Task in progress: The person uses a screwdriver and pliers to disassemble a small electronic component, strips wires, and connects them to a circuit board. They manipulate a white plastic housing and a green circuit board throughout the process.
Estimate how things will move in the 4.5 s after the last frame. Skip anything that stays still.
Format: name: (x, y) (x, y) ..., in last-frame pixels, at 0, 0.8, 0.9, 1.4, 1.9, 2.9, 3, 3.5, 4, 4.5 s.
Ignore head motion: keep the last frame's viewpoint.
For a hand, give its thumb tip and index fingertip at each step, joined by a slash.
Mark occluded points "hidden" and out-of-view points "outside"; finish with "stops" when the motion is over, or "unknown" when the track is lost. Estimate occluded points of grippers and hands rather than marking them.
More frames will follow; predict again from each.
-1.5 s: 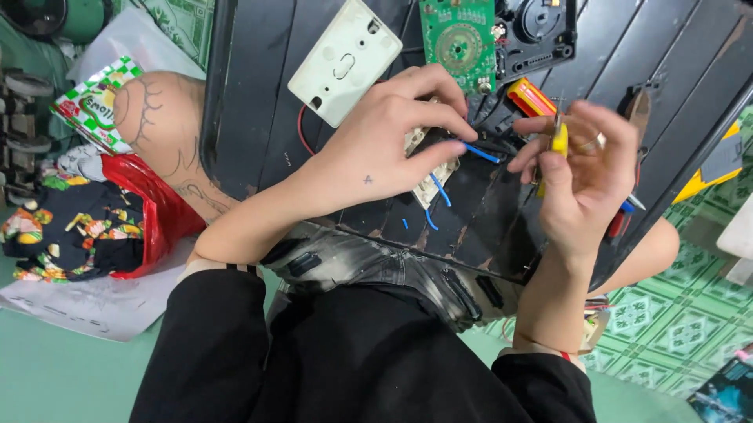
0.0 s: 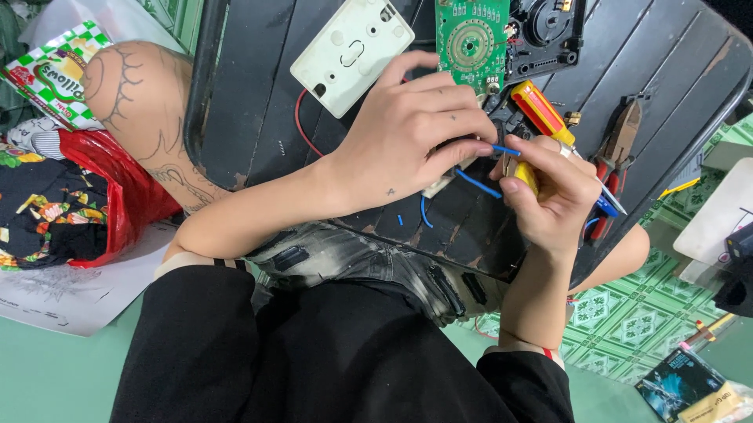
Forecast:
yellow utility knife: (524, 176) (531, 195) (532, 213) (519, 267) (508, 265) (518, 277) (519, 275) (512, 258) (516, 265) (520, 256)
white socket plate with blue wires: (438, 184) (441, 181) (442, 192) (445, 236) (448, 243) (453, 255) (453, 256) (463, 185) (468, 247) (497, 203)
left hand: (492, 140)/(487, 139) (484, 168)/(482, 171) (491, 180)/(486, 187) (496, 232)/(493, 236) (507, 232)/(487, 239) (480, 237)/(481, 250) (482, 233)/(487, 239) (494, 223)/(482, 226) (490, 233)/(484, 234) (507, 212)/(482, 224)
right hand: (505, 176)/(507, 141) (498, 185)/(504, 159) (499, 197)/(508, 175) (498, 244)/(514, 220) (501, 254)/(520, 227) (498, 263)/(509, 237) (501, 262)/(512, 235) (503, 250)/(519, 222) (501, 252)/(517, 228) (513, 243)/(530, 218)

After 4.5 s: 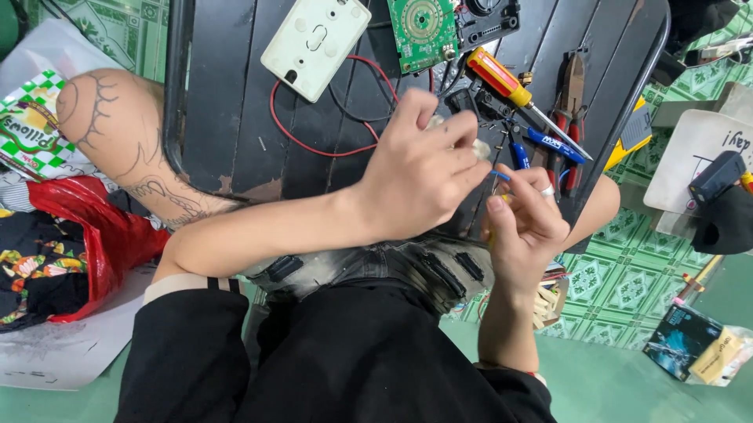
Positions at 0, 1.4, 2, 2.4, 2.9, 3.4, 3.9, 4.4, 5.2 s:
yellow utility knife: (502, 203) (500, 207) (485, 227) (484, 229) (480, 230) (492, 227) (482, 230) (511, 232) (498, 143)
white socket plate with blue wires: (471, 146) (442, 204) (479, 140) (484, 132) (472, 126) (457, 121) (442, 117) (459, 190) (447, 133)
left hand: (481, 149)/(461, 171) (476, 180)/(483, 187) (497, 173)/(488, 175) (488, 155)/(473, 175) (484, 165)/(478, 167) (488, 157)/(461, 171) (489, 169)/(480, 165) (495, 142)/(485, 143) (483, 121)/(482, 119)
right hand: (493, 193)/(504, 167) (486, 204)/(497, 175) (488, 198)/(498, 172) (491, 202)/(505, 172) (491, 203)/(502, 174) (488, 205)/(496, 179) (486, 199)/(495, 172) (524, 212)/(536, 173) (468, 148)/(514, 119)

